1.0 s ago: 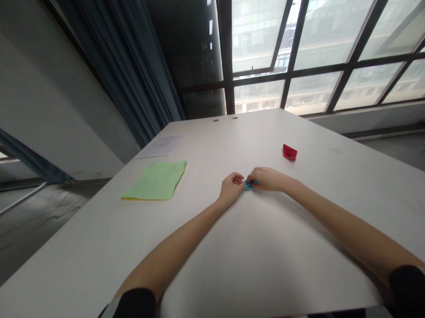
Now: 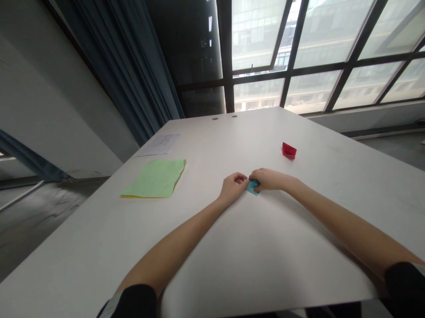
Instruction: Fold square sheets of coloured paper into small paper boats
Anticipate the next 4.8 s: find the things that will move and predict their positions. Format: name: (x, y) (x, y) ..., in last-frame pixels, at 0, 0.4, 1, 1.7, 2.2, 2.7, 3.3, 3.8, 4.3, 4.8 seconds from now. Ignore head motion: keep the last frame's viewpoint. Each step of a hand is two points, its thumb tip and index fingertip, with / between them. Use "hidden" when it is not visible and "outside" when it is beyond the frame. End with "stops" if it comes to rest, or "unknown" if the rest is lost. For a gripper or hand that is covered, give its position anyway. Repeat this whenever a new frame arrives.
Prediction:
light blue paper boat: (253, 186) (254, 187) (256, 188) (254, 183) (295, 141) (307, 151) (310, 152) stops
left hand: (249, 181)/(247, 180) (250, 183)/(248, 181) (250, 184)/(249, 181) (238, 173)/(239, 173) unknown
right hand: (257, 190)/(252, 185) (257, 188)/(252, 184) (257, 182)/(256, 183) (259, 178)/(259, 180) (297, 139)/(300, 138) (310, 147)/(314, 143) (301, 138)/(307, 137) (257, 175)/(252, 172) stops

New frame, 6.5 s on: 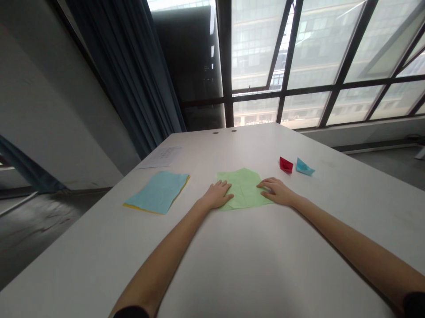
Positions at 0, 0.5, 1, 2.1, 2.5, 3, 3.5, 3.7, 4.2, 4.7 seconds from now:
light green paper sheet: (243, 189) (243, 190) (243, 190) (246, 190) (245, 190) (248, 188) (248, 188) (249, 195) stops
left hand: (234, 195)/(232, 185) (231, 199)/(228, 182) (231, 201)/(228, 181) (228, 192)/(220, 181) (228, 192)/(221, 182) (225, 188)/(224, 185) (222, 186)/(225, 184) (222, 187)/(226, 187) (226, 188)/(228, 190) (244, 199)/(242, 190)
right hand: (263, 193)/(258, 187) (263, 191)/(258, 182) (263, 194)/(259, 180) (266, 190)/(263, 179) (267, 191)/(263, 183) (266, 188)/(264, 181) (268, 188)/(264, 186) (269, 188)/(264, 187) (269, 185)/(263, 187) (265, 192)/(258, 185)

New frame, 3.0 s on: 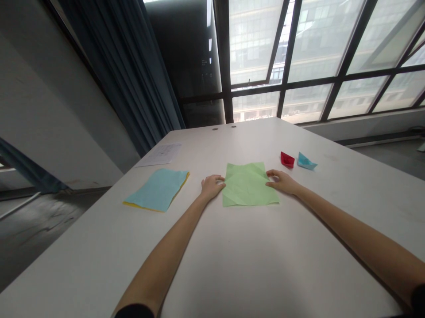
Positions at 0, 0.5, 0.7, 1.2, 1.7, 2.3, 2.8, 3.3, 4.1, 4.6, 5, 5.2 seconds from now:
left hand: (225, 184)/(224, 181) (222, 182)/(225, 179) (222, 183)/(226, 182) (226, 183)/(227, 186) (244, 195)/(242, 185) stops
right hand: (267, 183)/(265, 176) (269, 183)/(265, 181) (270, 182)/(265, 181) (270, 180)/(264, 182) (266, 187)/(258, 180) (242, 195)/(237, 179) (249, 193)/(247, 179) (258, 190)/(257, 177) (259, 190)/(258, 177) (260, 190)/(258, 178) (263, 184)/(259, 175) (264, 184)/(263, 170)

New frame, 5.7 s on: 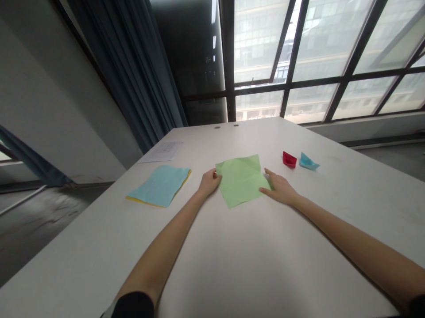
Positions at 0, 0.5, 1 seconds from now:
left hand: (220, 176)/(220, 175) (221, 182)/(226, 176) (233, 190)/(229, 190)
right hand: (261, 189)/(265, 169) (262, 186)/(260, 174) (261, 186)/(256, 184)

